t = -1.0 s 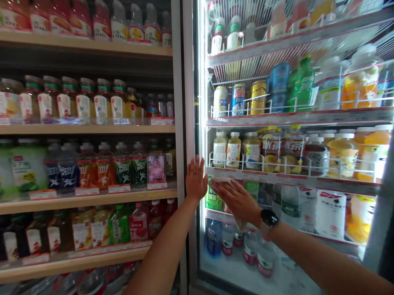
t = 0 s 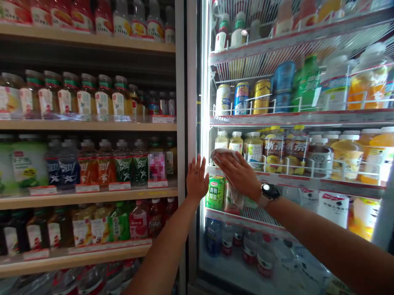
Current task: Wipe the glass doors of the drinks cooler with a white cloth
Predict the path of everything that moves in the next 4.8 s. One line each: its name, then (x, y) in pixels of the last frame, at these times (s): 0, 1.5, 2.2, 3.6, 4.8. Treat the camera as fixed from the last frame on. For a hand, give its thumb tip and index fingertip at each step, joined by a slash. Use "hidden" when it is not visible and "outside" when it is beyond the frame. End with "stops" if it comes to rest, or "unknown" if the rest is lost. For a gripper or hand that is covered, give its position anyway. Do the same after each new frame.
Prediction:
white cloth: (227, 156) (273, 190) (298, 157) (279, 181) (263, 222)
left hand: (208, 174)/(204, 158) (253, 179)/(250, 160) unknown
right hand: (225, 171)/(213, 159) (272, 206)/(257, 194) (288, 173)/(281, 156) (271, 198)/(264, 182) (260, 236)/(248, 222)

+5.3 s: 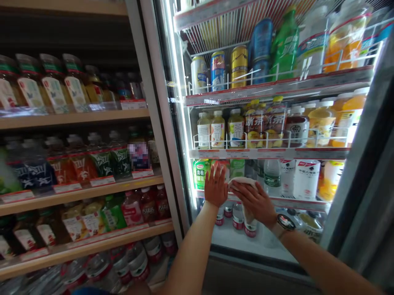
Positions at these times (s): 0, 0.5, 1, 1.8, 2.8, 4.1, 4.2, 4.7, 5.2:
white cloth: (245, 185) (244, 196) (249, 184) (249, 187) (255, 179) (266, 177) (252, 185) (268, 177) (261, 181)
left hand: (225, 182)/(224, 168) (226, 183)/(224, 169) (225, 182)/(224, 168) (224, 183)/(224, 168) (225, 181)/(224, 167) (225, 181)/(225, 167) (225, 181)/(225, 168) (227, 187)/(227, 174) (230, 190)/(228, 177)
right hand: (241, 197)/(230, 189) (246, 207)/(233, 199) (242, 196)/(235, 185) (245, 198)/(238, 187) (246, 193)/(241, 179) (253, 191)/(255, 176) (245, 198)/(241, 184) (256, 190)/(257, 176) (254, 194)/(252, 180)

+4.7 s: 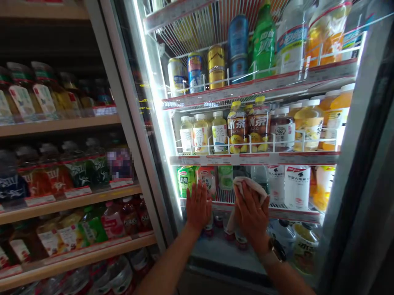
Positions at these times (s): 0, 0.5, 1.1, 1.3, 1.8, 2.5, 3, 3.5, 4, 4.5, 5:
white cloth: (249, 188) (242, 193) (226, 205) (253, 187) (230, 202) (235, 202) (268, 190) (236, 201) (233, 209) (283, 188) (227, 207)
right hand: (236, 203)/(236, 187) (235, 208)/(231, 192) (224, 218)/(214, 205) (240, 203)/(239, 188) (226, 215)/(218, 202) (228, 216)/(221, 203) (247, 202)/(252, 187) (231, 214)/(225, 200) (227, 221)/(221, 207) (257, 199)/(266, 182) (225, 220)/(214, 207)

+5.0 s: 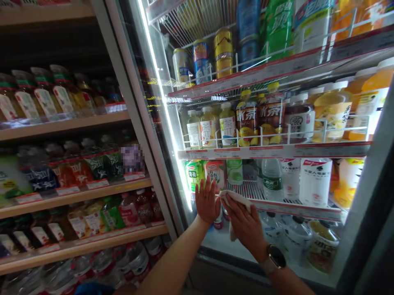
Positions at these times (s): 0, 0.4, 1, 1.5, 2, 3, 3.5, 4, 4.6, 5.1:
white cloth: (236, 201) (278, 187) (283, 185) (237, 205) (301, 181) (306, 184) (238, 203) (275, 188) (252, 192) (250, 191)
right hand: (233, 213)/(223, 200) (256, 197)/(263, 181) (260, 198)/(266, 181) (231, 218)/(221, 204) (271, 193)/(285, 177) (278, 194)/(293, 177) (235, 215)/(224, 202) (256, 200)/(262, 185) (246, 207)/(240, 192) (239, 204)/(238, 190)

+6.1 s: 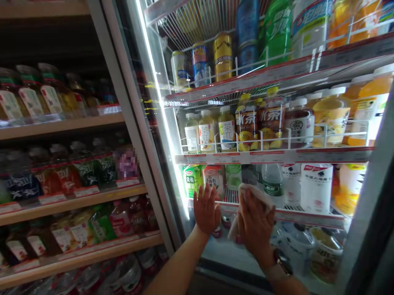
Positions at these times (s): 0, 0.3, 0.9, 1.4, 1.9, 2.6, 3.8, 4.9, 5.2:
white cloth: (254, 197) (231, 209) (270, 196) (243, 206) (293, 195) (267, 196) (287, 198) (241, 209) (330, 198)
right hand: (239, 213)/(239, 196) (229, 225)/(218, 210) (251, 209)/(259, 193) (239, 220)/(231, 204) (266, 205)/(281, 189) (256, 212)/(257, 194) (269, 212)/(276, 195) (239, 223)/(230, 206) (296, 206)/(321, 190)

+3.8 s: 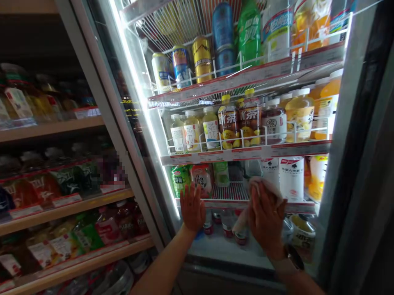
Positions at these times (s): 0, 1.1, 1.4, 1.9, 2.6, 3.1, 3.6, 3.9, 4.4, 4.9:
white cloth: (263, 191) (225, 205) (297, 188) (221, 204) (286, 194) (305, 192) (237, 198) (212, 209) (242, 196) (236, 196)
right hand: (250, 206)/(253, 189) (224, 219)/(214, 204) (271, 198)/(289, 181) (215, 218)/(208, 203) (269, 205)/(280, 191) (278, 199)/(304, 185) (226, 212)/(226, 197) (209, 223)/(202, 208) (236, 212)/(233, 197) (228, 211)/(225, 197)

